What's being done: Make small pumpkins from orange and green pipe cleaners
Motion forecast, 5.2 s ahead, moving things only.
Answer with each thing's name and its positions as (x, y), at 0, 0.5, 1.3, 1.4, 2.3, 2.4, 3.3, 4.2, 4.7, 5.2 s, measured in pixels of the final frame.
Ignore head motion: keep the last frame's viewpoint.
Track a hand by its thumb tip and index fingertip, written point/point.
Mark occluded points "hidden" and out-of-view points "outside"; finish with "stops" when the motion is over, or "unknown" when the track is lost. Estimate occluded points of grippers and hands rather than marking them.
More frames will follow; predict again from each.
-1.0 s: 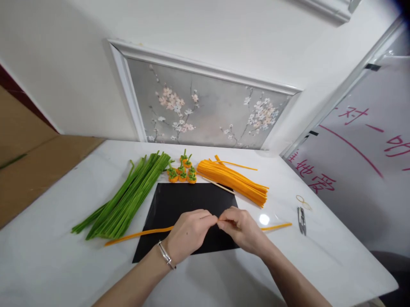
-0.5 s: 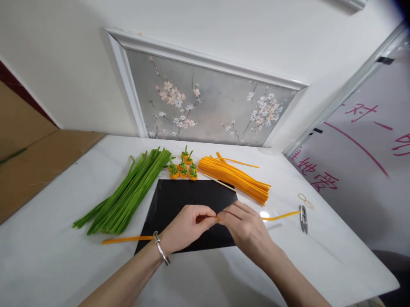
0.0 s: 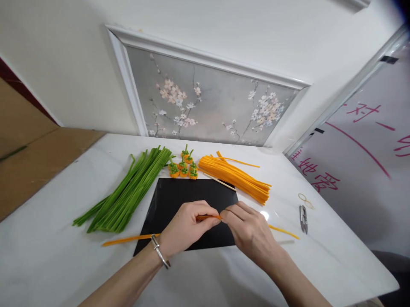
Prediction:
long orange pipe cleaner: (219, 217) (220, 223) (232, 211) (229, 214) (244, 216) (247, 212) (251, 211) (255, 224) (265, 215) (257, 213)
thin wooden stick: (218, 181) (218, 181) (218, 181) (218, 181) (218, 181) (218, 181) (207, 194) (211, 204) (208, 211) (210, 234)
left hand: (217, 220)/(221, 224) (216, 220)/(221, 230) (208, 212)/(213, 215) (207, 210)/(213, 214) (202, 197)/(202, 201) (200, 195)/(201, 204) (192, 199)/(192, 192) (201, 212)/(199, 206) (192, 214)/(197, 213) (205, 229)/(202, 241)
right hand: (229, 216)/(222, 223) (224, 221)/(225, 236) (242, 210)/(239, 215) (236, 211)/(231, 203) (222, 207)/(214, 206) (223, 202)/(217, 202) (219, 196)/(217, 197) (218, 204)/(214, 190) (227, 203)/(221, 203) (218, 206)/(214, 213)

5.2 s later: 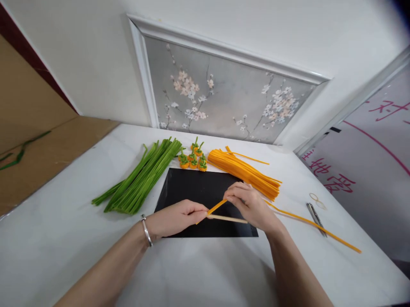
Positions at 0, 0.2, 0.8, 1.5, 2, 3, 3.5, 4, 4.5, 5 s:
long orange pipe cleaner: (268, 203) (273, 210) (256, 215) (255, 218) (253, 217) (217, 207) (215, 202) (212, 202) (217, 204) (212, 207)
thin wooden stick: (220, 217) (223, 220) (226, 202) (218, 199) (213, 194) (223, 213) (224, 195) (213, 197) (233, 212) (219, 196)
left hand: (214, 214)/(210, 227) (214, 213)/(208, 229) (212, 208)/(213, 216) (207, 202)/(212, 205) (204, 198)/(212, 195) (211, 210)/(215, 209) (204, 198)/(213, 195) (203, 199)/(211, 193) (208, 206)/(219, 200) (202, 197)/(213, 194)
right hand: (227, 195)/(223, 201) (227, 196)/(221, 199) (220, 203)/(211, 207) (212, 212)/(212, 223) (210, 214)/(207, 215) (227, 199)/(225, 203) (217, 210)/(213, 213) (219, 203)/(217, 205) (221, 197)/(216, 200) (219, 221)/(219, 221)

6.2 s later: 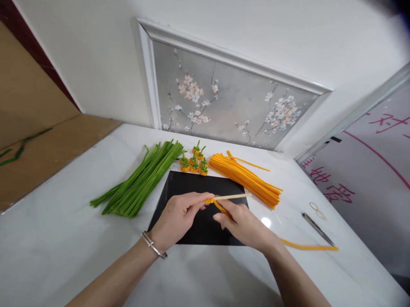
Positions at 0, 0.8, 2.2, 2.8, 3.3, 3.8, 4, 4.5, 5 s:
long orange pipe cleaner: (218, 205) (213, 203) (210, 206) (214, 205) (214, 214) (212, 207) (212, 207) (215, 214) (218, 216)
thin wooden stick: (223, 198) (228, 198) (225, 200) (231, 199) (217, 204) (222, 198) (218, 193) (215, 211) (234, 219)
left hand: (200, 202)/(215, 198) (207, 203)/(212, 201) (205, 207)/(213, 204) (213, 204)/(216, 206) (218, 218)/(213, 214) (214, 209)/(220, 203) (208, 202)/(215, 204) (207, 212)/(213, 214) (211, 215)/(222, 210)
right hand: (218, 215)/(211, 208) (216, 202)/(213, 202) (214, 207)/(210, 206) (218, 205)/(214, 205) (218, 210)/(211, 209) (221, 209)/(213, 210) (217, 217)/(211, 211) (226, 209)/(221, 205) (222, 215)/(223, 226)

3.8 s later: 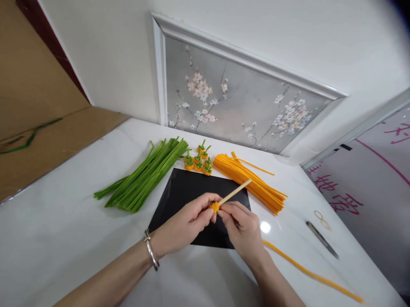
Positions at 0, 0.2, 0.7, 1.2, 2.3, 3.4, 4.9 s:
long orange pipe cleaner: (215, 207) (215, 207) (218, 214) (221, 217) (223, 219) (213, 203) (214, 206)
thin wooden stick: (226, 199) (222, 194) (218, 212) (237, 221) (234, 225) (222, 201) (222, 204)
left hand: (217, 210)/(224, 204) (211, 202)/(219, 205) (210, 212)/(215, 214) (214, 216)/(226, 212) (215, 220)/(227, 220) (212, 203)/(220, 203) (210, 206)/(220, 208)
right hand: (224, 211)/(216, 210) (219, 218)/(213, 211) (230, 210)/(224, 206) (225, 217)/(225, 228) (231, 200)/(229, 204) (223, 200)/(220, 204) (218, 216)/(220, 200)

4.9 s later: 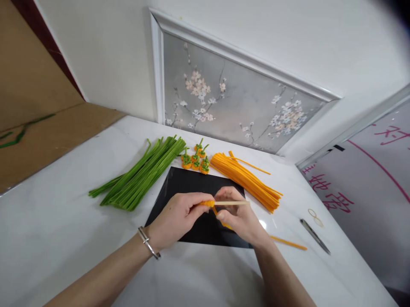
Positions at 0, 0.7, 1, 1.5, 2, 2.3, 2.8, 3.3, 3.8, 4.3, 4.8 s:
long orange pipe cleaner: (211, 205) (215, 201) (215, 201) (210, 200) (208, 206) (216, 215) (215, 208) (211, 210) (212, 210) (218, 213) (213, 205)
thin wooden stick: (219, 203) (225, 200) (224, 199) (216, 197) (211, 199) (222, 219) (223, 210) (215, 205) (216, 207) (222, 217) (217, 202)
left hand: (207, 205)/(217, 206) (209, 208)/(215, 198) (205, 203)/(212, 202) (205, 201)/(209, 202) (203, 201)/(209, 199) (212, 213)/(213, 219) (208, 208)/(221, 199) (205, 205)/(216, 202) (207, 205)/(214, 206) (217, 214)/(220, 213) (206, 203)/(218, 197)
right hand: (215, 214)/(217, 198) (223, 202)/(223, 199) (221, 202)/(222, 198) (215, 204)/(213, 200) (221, 216)/(216, 218) (227, 198)/(224, 198) (222, 209)/(225, 219) (215, 235)/(225, 246) (222, 217)/(222, 225) (225, 199)/(221, 203) (215, 226)/(219, 232)

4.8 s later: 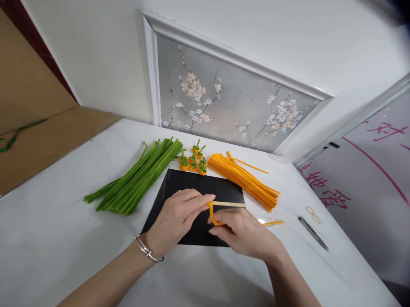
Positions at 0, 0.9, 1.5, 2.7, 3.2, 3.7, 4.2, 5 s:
long orange pipe cleaner: (211, 206) (215, 212) (211, 208) (207, 209) (215, 218) (212, 210) (207, 203) (208, 206)
thin wooden stick: (215, 203) (219, 216) (216, 209) (210, 206) (217, 220) (217, 212) (209, 203) (210, 204)
left hand: (204, 204)/(216, 198) (214, 215)/(215, 212) (210, 208)/(217, 206) (202, 208)/(207, 209) (211, 218)/(207, 226) (206, 212)/(217, 207) (201, 204)/(210, 203) (207, 209)/(215, 207)
right hand: (214, 228)/(218, 234) (222, 202)/(217, 200) (217, 220)/(215, 213) (217, 213)/(212, 214) (220, 201)/(221, 207) (222, 211)/(227, 221) (216, 225)/(219, 236) (226, 227)/(227, 234)

